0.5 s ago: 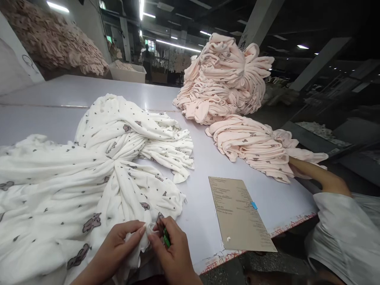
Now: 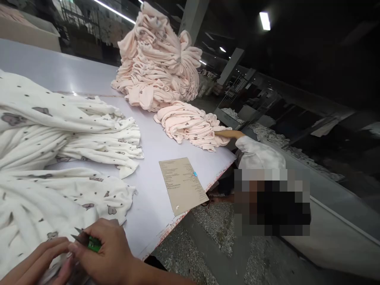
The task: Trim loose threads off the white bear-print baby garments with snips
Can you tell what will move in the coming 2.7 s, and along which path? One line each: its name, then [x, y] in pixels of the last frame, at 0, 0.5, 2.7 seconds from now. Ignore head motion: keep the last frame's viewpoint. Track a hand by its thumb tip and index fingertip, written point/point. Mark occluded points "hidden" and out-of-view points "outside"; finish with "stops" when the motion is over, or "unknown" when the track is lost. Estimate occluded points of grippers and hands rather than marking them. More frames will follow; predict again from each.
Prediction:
green thread snips: [88, 241] [104, 226] [100, 236]
bundle of white bear-print garments: [50, 166] outside outside
right hand: [67, 250]/[72, 252] [86, 226]/[91, 237] [82, 247]/[88, 249]

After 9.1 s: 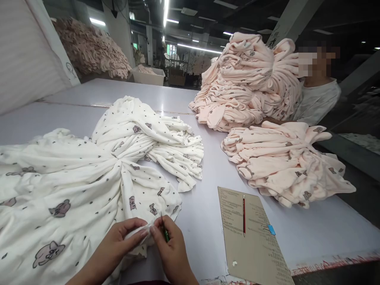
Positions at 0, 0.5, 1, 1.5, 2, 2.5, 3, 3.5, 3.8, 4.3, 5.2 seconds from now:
green thread snips: [164, 230] [163, 241] [161, 240] [161, 243] [160, 248] [157, 240] [165, 211] [135, 248] [164, 226] [148, 230] [160, 226]
bundle of white bear-print garments: [116, 166] [115, 165] [116, 165] [116, 165] [116, 165] [116, 165] [110, 167] [108, 165] [106, 165] [105, 167] [100, 165]
left hand: [149, 229]/[150, 233] [150, 224]/[149, 237] [151, 228]/[150, 240] [152, 234]/[149, 248] [148, 241]/[149, 250] [149, 242]/[145, 254] unknown
right hand: [152, 227]/[155, 235] [153, 241]/[156, 251] [150, 240]/[152, 250] [151, 243]/[156, 255] [151, 248]/[154, 257] [154, 245]/[155, 262] [158, 210]/[157, 207] [122, 252]/[121, 240] [147, 228]/[149, 215] [141, 234]/[136, 232] [146, 221]/[147, 227]

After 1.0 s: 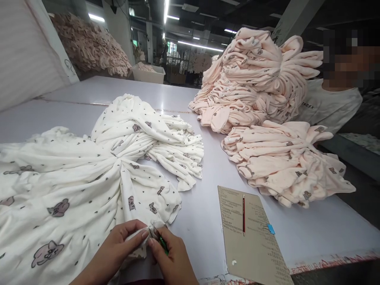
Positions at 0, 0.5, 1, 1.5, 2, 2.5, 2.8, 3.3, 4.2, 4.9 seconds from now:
green thread snips: [161, 241] [161, 243] [161, 249] [157, 240] [165, 210] [135, 248] [164, 227] [149, 230] [160, 226] [156, 223]
bundle of white bear-print garments: [116, 165] [116, 164] [115, 165] [116, 164] [110, 166] [108, 164] [106, 165] [104, 166] [99, 164] [99, 163]
left hand: [151, 228]/[150, 241] [152, 234]/[149, 248] [148, 241]/[149, 250] [149, 242]/[146, 254] unknown
right hand: [150, 240]/[152, 250] [152, 244]/[156, 255] [151, 248]/[154, 257] [154, 246]/[155, 262] [158, 209]/[157, 207] [122, 252]/[121, 240] [147, 228]/[149, 215] [141, 234]/[136, 232] [146, 221]/[147, 227] [147, 219]/[146, 226]

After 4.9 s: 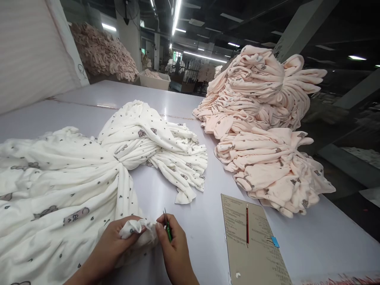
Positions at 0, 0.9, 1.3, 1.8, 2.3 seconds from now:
green thread snips: [167, 227] [163, 242] [160, 243] [171, 236] [178, 230]
left hand: [146, 227]/[145, 234] [149, 231]/[144, 243] [150, 233]/[145, 243] [148, 240]/[152, 242] [134, 246]/[146, 243]
right hand: [159, 223]/[157, 231] [156, 240]/[152, 247] [150, 243]/[148, 246] [161, 236]/[161, 242] [173, 232]/[170, 241]

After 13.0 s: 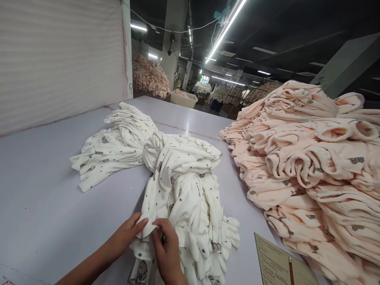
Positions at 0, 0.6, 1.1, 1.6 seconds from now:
green thread snips: [163, 238] [179, 223] [178, 237] [177, 231]
left hand: [148, 222]/[149, 212] [144, 204]/[145, 217] [157, 217]/[154, 223] [162, 227]/[160, 231]
right hand: [155, 230]/[153, 229] [173, 218]/[163, 219] [170, 227]/[168, 229] [171, 226]/[167, 236]

